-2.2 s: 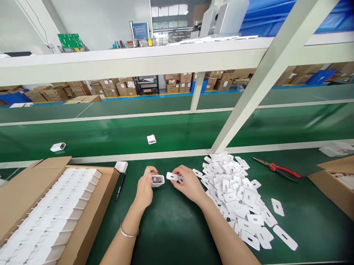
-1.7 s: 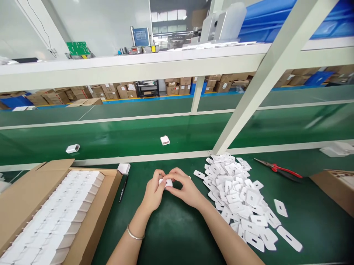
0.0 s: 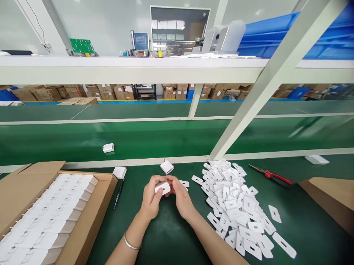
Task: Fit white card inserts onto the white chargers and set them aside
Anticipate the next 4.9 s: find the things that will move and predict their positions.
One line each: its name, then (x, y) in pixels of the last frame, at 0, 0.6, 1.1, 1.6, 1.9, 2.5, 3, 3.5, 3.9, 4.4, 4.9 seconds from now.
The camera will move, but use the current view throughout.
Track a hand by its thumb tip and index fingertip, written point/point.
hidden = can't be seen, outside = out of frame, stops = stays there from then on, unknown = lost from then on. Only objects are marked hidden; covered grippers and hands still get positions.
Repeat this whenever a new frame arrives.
white charger: (162, 188) (165, 182) (168, 184) (168, 185) (169, 186) outside outside outside hidden hidden hidden
white charger: (166, 167) (166, 167) (166, 167) (166, 167) (166, 167) (166, 167) (166, 167) (166, 167) (169, 167) (166, 185) (161, 188)
white slotted card insert: (163, 189) (166, 189) (167, 191) (167, 193) (168, 194) hidden hidden hidden hidden hidden hidden
white slotted card insert: (185, 183) (185, 183) (185, 183) (185, 183) (185, 183) (185, 183) (185, 183) (177, 185) (181, 186) (171, 186) (166, 193)
left hand: (162, 186)/(166, 182) (160, 185)/(167, 176) (160, 187)/(172, 180) (160, 186)/(166, 176) (158, 177)/(163, 165) outside outside (129, 209)/(128, 201) (170, 172)/(171, 165) (163, 182)/(170, 181) (155, 186)/(164, 184)
right hand: (173, 180)/(163, 181) (169, 186)/(168, 172) (169, 186)/(167, 176) (169, 187)/(167, 177) (172, 190)/(168, 174) (185, 186)/(187, 177) (178, 194)/(177, 185) (177, 189)/(175, 186) (183, 188)/(182, 186) (174, 190)/(168, 183) (168, 197)/(164, 187)

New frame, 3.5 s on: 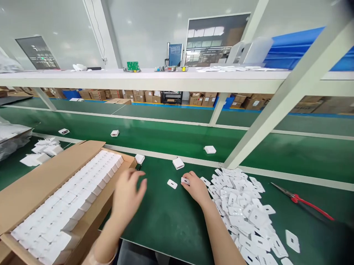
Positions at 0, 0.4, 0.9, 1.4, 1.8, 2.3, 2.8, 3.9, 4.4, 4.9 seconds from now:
white charger: (178, 163) (180, 164) (174, 175) (170, 176) (171, 177) (171, 178) (159, 170) (171, 171) (173, 179) (173, 176)
white slotted card insert: (185, 180) (188, 182) (178, 175) (172, 179) (173, 178) (172, 178) (158, 169) (170, 176) (173, 183) (171, 182)
left hand: (144, 178)/(144, 174) (180, 166)/(182, 161) (172, 169)/(178, 172) (165, 170)/(173, 172) (168, 172)/(174, 174) (167, 171)/(173, 174) (153, 163)/(159, 165) (163, 172)/(169, 170) (169, 177)/(177, 175) (161, 163)/(171, 162)
right hand: (184, 182)/(182, 180) (190, 183)/(189, 181) (179, 177)/(175, 170) (173, 181)/(172, 171) (172, 180)/(170, 170) (172, 179)/(170, 169) (166, 151)/(173, 143) (180, 173)/(176, 165) (177, 178)/(175, 171) (175, 180)/(177, 168)

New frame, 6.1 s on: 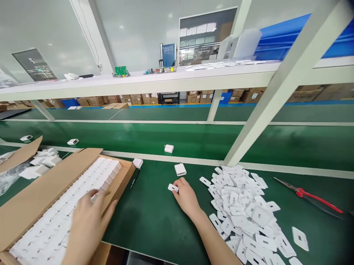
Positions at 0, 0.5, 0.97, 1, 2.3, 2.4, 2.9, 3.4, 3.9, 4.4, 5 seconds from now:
white charger: (169, 149) (182, 150) (168, 167) (167, 171) (170, 180) (171, 178) (172, 180) (172, 182) (168, 182) (140, 195) (82, 232)
white slotted card insert: (173, 188) (174, 192) (182, 184) (183, 181) (171, 187) (171, 185) (172, 187) (172, 189) (167, 190) hidden hidden
left hand: (113, 201)/(109, 194) (186, 150)/(186, 146) (162, 161)/(172, 162) (159, 164)/(171, 167) (168, 185)/(173, 177) (166, 184)/(173, 174) (167, 184)/(176, 180) (169, 185)/(177, 181) (154, 173)/(166, 166) (137, 193)/(138, 183) (85, 229)/(85, 222)
right hand: (176, 190)/(174, 188) (176, 199)/(174, 189) (183, 187)/(181, 183) (183, 185)/(183, 181) (173, 185)/(173, 172) (174, 185)/(175, 170) (173, 185)/(173, 175) (171, 185)/(172, 177) (170, 189)/(171, 176) (170, 191)/(169, 176) (198, 179)/(202, 180)

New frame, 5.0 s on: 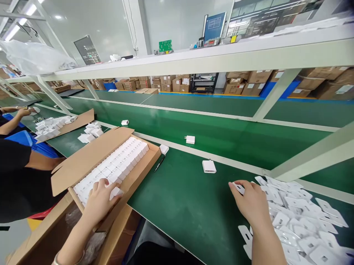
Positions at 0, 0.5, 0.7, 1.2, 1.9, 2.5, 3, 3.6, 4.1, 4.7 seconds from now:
white charger: (190, 139) (190, 139) (190, 139) (209, 144) (189, 172) (198, 183) (199, 182) (200, 178) (200, 178) (189, 168)
white charger: (125, 122) (125, 122) (125, 122) (125, 122) (125, 122) (125, 122) (125, 122) (125, 122) (125, 122) (212, 140)
white slotted card insert: (239, 188) (221, 183) (217, 182) (217, 186) (218, 184) (201, 182) (199, 181) (199, 183) (199, 182) (189, 169)
left hand: (118, 192)/(118, 187) (165, 177)/(166, 168) (203, 157)/(206, 149) (214, 144)/(213, 142) (194, 174)/(196, 169) (198, 185)/(205, 182) (199, 179)/(206, 179) (196, 177)/(204, 174) (195, 176)/(204, 171) (183, 161)/(191, 166)
right hand: (231, 182)/(235, 185) (214, 191)/(218, 181) (211, 191)/(210, 180) (223, 190)/(218, 183) (220, 187)/(221, 185) (202, 187)/(200, 179) (201, 185)/(204, 174) (200, 181)/(205, 174) (203, 179)/(202, 174) (216, 150)/(215, 138)

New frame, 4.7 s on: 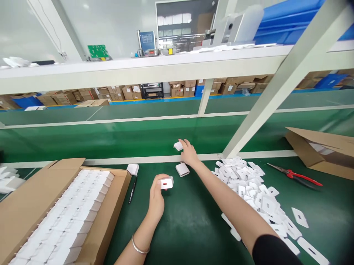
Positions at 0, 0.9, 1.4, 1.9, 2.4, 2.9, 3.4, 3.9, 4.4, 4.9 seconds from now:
white charger: (166, 183) (172, 190) (176, 192) (180, 192) (179, 196) (181, 195) (178, 193) (176, 193) (83, 243) (79, 250)
white charger: (179, 146) (200, 165) stops
white slotted card insert: (166, 184) (173, 196) (177, 199) (181, 198) (180, 204) (181, 202) (179, 201) (177, 203) hidden hidden
left hand: (159, 179)/(168, 179) (166, 194)/(174, 185) (171, 194)/(180, 190) (174, 198)/(182, 187) (174, 205)/(181, 193) (171, 199)/(183, 193) (174, 197)/(183, 192) (168, 186)/(177, 174) (92, 240)/(93, 230) (116, 230)/(108, 218)
right hand: (183, 152)/(179, 141) (177, 195)/(174, 181) (177, 196)/(174, 183) (182, 195)/(177, 182) (186, 201)/(177, 184) (183, 197)/(178, 187) (181, 196)/(176, 186) (181, 202)/(177, 180) (202, 177)/(207, 169) (200, 190)/(190, 182)

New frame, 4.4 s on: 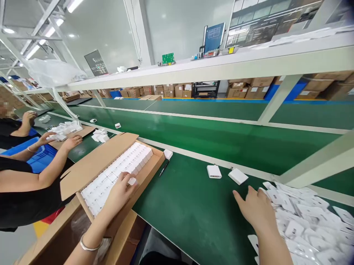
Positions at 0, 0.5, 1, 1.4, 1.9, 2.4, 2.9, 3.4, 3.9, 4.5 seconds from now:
white charger: (214, 172) (214, 172) (216, 173) (206, 183) (204, 182) (205, 184) (205, 184) (205, 184) (202, 184) (207, 186)
white charger: (132, 180) (129, 183) (126, 186) (126, 186) (126, 186) (126, 186) (126, 186) (126, 186) hidden hidden
white slotted card insert: hidden (222, 192) (225, 189) (224, 186) (208, 184) (207, 183) (205, 185) (205, 185) (208, 182) outside
left hand: (136, 182)/(137, 178) (150, 183)/(147, 175) (215, 175)/(220, 171) (202, 175)/(209, 180) (201, 176)/(209, 180) (202, 178)/(209, 183) (201, 180)/(209, 181) (200, 181)/(209, 182) (199, 176)/(206, 182) (202, 176)/(210, 186)
right hand: (237, 188)/(249, 185) (230, 198)/(220, 186) (232, 195)/(224, 185) (225, 189)/(223, 185) (209, 187)/(207, 180) (209, 185)/(209, 175) (221, 182)/(208, 181) (221, 184)/(208, 179) (206, 188)/(207, 179) outside

